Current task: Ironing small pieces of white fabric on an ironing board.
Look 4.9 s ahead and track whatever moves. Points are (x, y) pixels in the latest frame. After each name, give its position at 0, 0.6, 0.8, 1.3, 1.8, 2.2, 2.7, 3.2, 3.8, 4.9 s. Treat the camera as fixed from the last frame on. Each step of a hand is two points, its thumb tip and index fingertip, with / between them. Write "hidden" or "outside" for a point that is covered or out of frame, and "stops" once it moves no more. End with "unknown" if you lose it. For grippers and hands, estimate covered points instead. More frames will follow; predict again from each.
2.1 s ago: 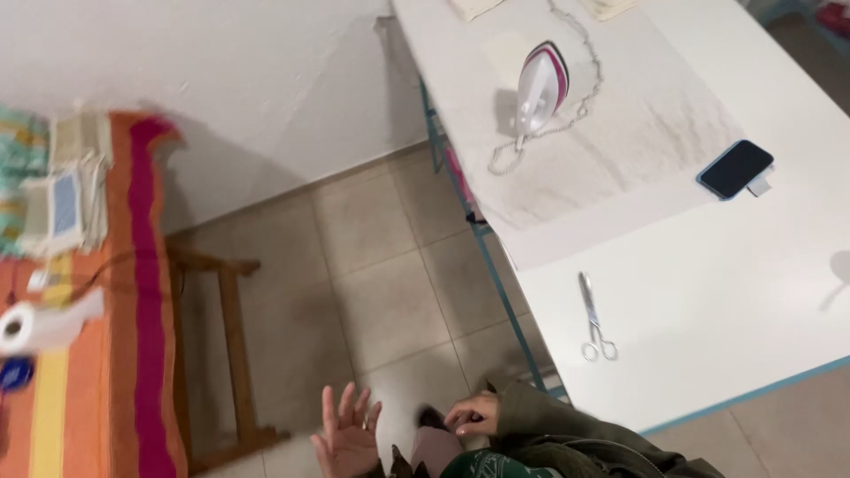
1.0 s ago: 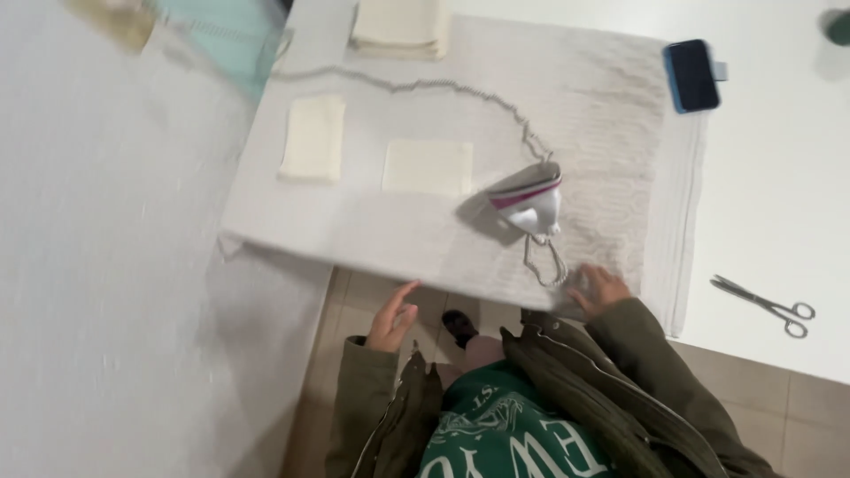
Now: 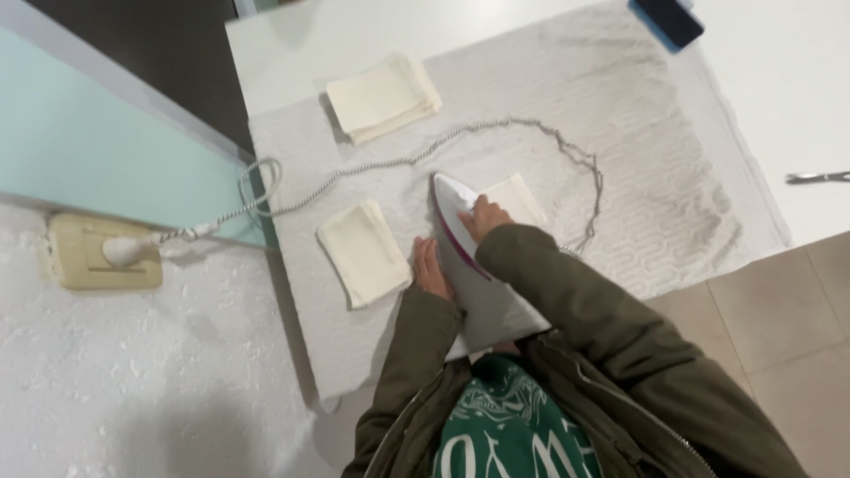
white and magenta iron: (461, 220) (465, 215) (485, 218) (502, 203) (505, 192) (518, 192) (536, 184) (595, 145) stops
small white fabric piece: (507, 206) (507, 206) (507, 206) (507, 206) (507, 206) (507, 206) (507, 206) (497, 201) (424, 111) (393, 76)
small white fabric piece: (364, 252) (364, 252) (364, 252) (364, 252) (364, 252) (364, 252) (364, 252) (364, 252) (364, 252) (383, 217)
left hand: (436, 265)/(433, 239) (444, 260)/(437, 235) (439, 266)/(436, 236) (479, 221)/(465, 192) (478, 221)/(472, 190) (479, 221)/(472, 190) (476, 222)/(471, 191) (460, 215)/(448, 203) (397, 117)/(388, 110) (374, 197)/(371, 183)
right hand: (463, 215)/(485, 211) (465, 215)/(489, 211) (484, 210)/(505, 209) (503, 196)/(526, 199) (509, 189)/(532, 191) (518, 182)/(542, 183) (538, 176)/(562, 178) (541, 159)/(546, 122) (468, 110)/(470, 106) (467, 137)/(472, 111)

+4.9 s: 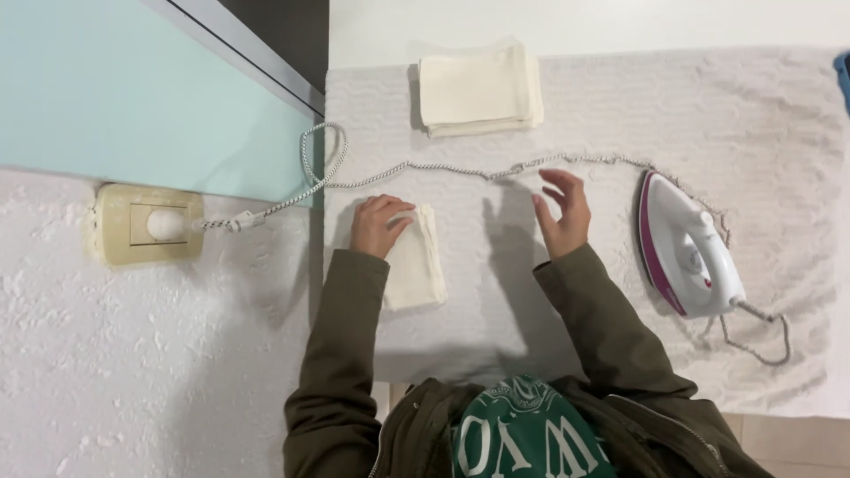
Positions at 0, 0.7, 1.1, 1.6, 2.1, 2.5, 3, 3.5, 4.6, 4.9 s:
white and magenta iron: (685, 247) (685, 247) (685, 247) (685, 247) (685, 247) (685, 247) (685, 247) (655, 243) (499, 266) (496, 273)
small white fabric piece: (413, 259) (442, 291) (532, 306) (557, 294) (534, 290) (543, 299) (537, 270) (532, 278) stops
left hand: (411, 224)/(412, 210) (438, 271)/(439, 264) (479, 280)/(475, 265) (567, 279)/(559, 272) (417, 239)/(393, 233) (503, 273)/(503, 253) (498, 287)/(468, 254) (491, 310)/(469, 277) (465, 330)/(467, 308) (461, 328)/(460, 304)
right hand: (535, 196)/(552, 170) (442, 311)/(441, 275) (562, 294)/(558, 282) (574, 272)/(565, 269) (567, 272)/(559, 271) (574, 288)/(582, 268) (570, 289)/(594, 249) (662, 246)/(691, 234) (499, 258)/(524, 261) (497, 262)/(525, 264)

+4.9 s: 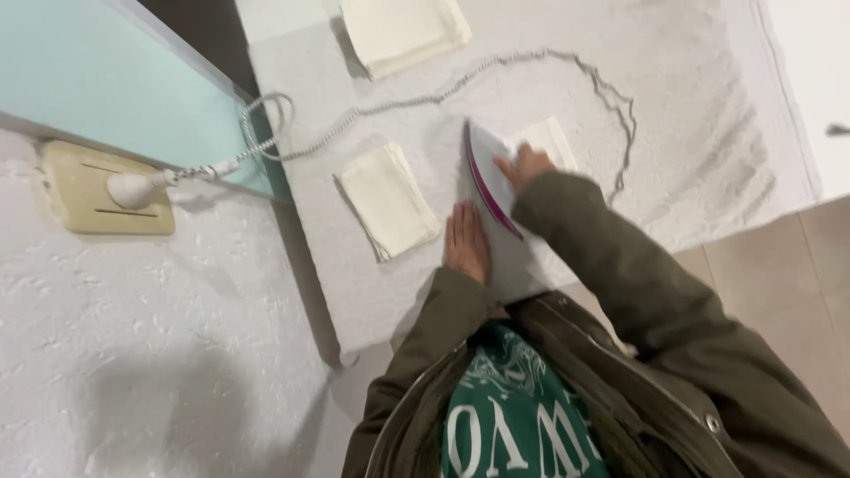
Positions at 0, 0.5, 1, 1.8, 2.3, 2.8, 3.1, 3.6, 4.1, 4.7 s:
white and magenta iron: (495, 173) (493, 164) (504, 176) (507, 174) (502, 159) (516, 165) (521, 160) (514, 148) (529, 152) (541, 152)
left hand: (479, 230)/(472, 204) (479, 231)/(473, 204) (479, 233)/(475, 205) (478, 236)/(475, 208) (485, 197)/(476, 163) (485, 195)/(476, 162) (487, 193)/(476, 161) (495, 181)/(482, 147) stops
right hand: (495, 160)/(520, 158) (492, 153)/(516, 153) (505, 164)/(529, 161) (507, 162)/(532, 157) (502, 146)/(528, 149) (518, 150)/(539, 148) (522, 146)/(547, 146) (516, 133)/(539, 136) (530, 137)/(553, 138) (542, 137)/(565, 137)

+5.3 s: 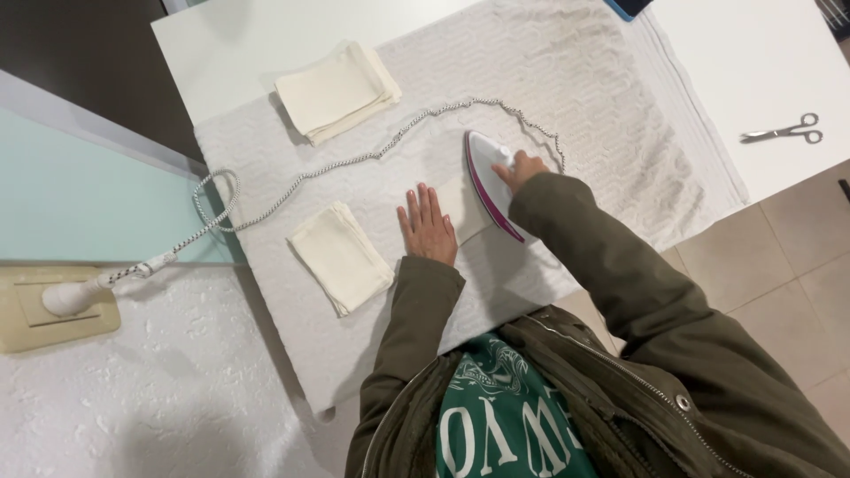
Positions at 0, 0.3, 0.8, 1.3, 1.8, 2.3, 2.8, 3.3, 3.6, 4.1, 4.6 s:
white and magenta iron: (495, 181) (499, 175) (513, 179) (525, 169) (452, 215) (428, 207) (443, 217) (433, 208) (444, 220) (433, 207) (447, 216)
left hand: (447, 215)/(429, 187) (446, 215)/(428, 187) (444, 215)/(426, 185) (444, 219)/(427, 191) (425, 259)/(406, 234) (424, 261)/(407, 238) (426, 258)/(406, 236) (425, 259)/(408, 236) (429, 260)/(408, 237) (425, 258)/(409, 236) (428, 261)/(415, 234)
right hand: (494, 167)/(512, 168) (497, 160)/(521, 160) (512, 163)/(534, 160) (525, 152)/(546, 153) (450, 204)/(469, 194) (426, 200)/(448, 195) (438, 209)/(461, 201) (428, 200)/(451, 195) (436, 205)/(460, 198) (430, 197)/(453, 193) (438, 201)/(462, 196)

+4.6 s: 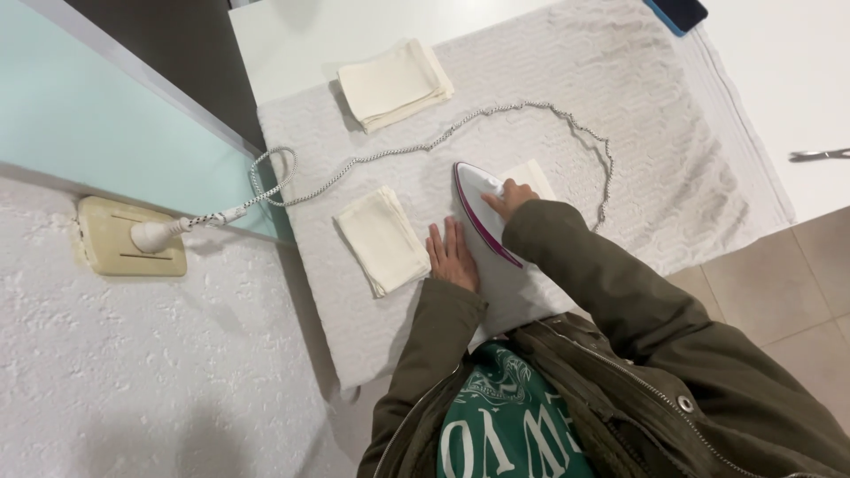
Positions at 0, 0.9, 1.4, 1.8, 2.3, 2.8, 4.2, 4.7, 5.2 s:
white and magenta iron: (487, 208) (494, 200) (497, 191) (496, 180) (508, 190) (507, 174) (531, 178) (539, 170) (551, 181)
left hand: (466, 248)/(457, 220) (464, 252)/(454, 221) (460, 247)/(454, 221) (465, 239)/(458, 211) (482, 221)/(465, 191) stops
right hand: (481, 193)/(504, 191) (489, 189)/(512, 188) (492, 175)/(514, 176) (493, 171)/(516, 172) (503, 176)/(525, 175) (505, 166)/(529, 169) (528, 164)/(551, 166) (536, 157)/(558, 163) (551, 165)/(572, 170)

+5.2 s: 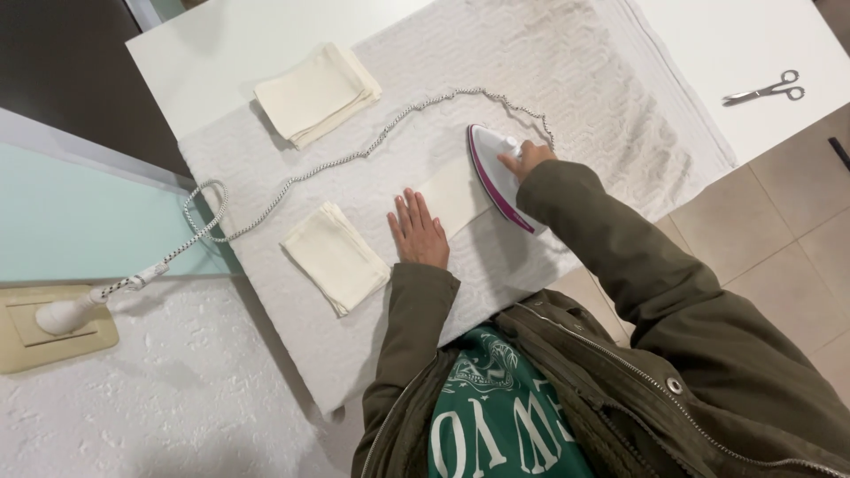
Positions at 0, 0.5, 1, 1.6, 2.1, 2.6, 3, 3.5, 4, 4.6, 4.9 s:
white and magenta iron: (501, 174) (538, 156) (557, 135) (557, 135) (547, 137) (445, 205) (446, 210) (460, 219) (460, 219) (453, 221) (461, 228)
small white fabric piece: (453, 199) (453, 199) (445, 198) (440, 168) (475, 172) stops
left hand: (435, 219)/(415, 192) (429, 215)/(410, 189) (417, 202)/(409, 198) (425, 214)/(426, 203) (442, 255)/(436, 237) (423, 255)/(410, 230) (413, 257)/(400, 225) (407, 251)/(399, 222) (409, 253)/(400, 225) (433, 250)/(408, 225) (431, 250)/(406, 224)
right hand: (498, 157)/(521, 157) (533, 139)/(557, 133) (456, 170)/(436, 151) (494, 158)/(488, 158) (547, 132)/(562, 129) (443, 207)/(466, 201) (448, 217)/(467, 205) (489, 194)/(492, 184) (602, 103)/(590, 109) (440, 222)/(456, 225) (450, 224)/(472, 219)

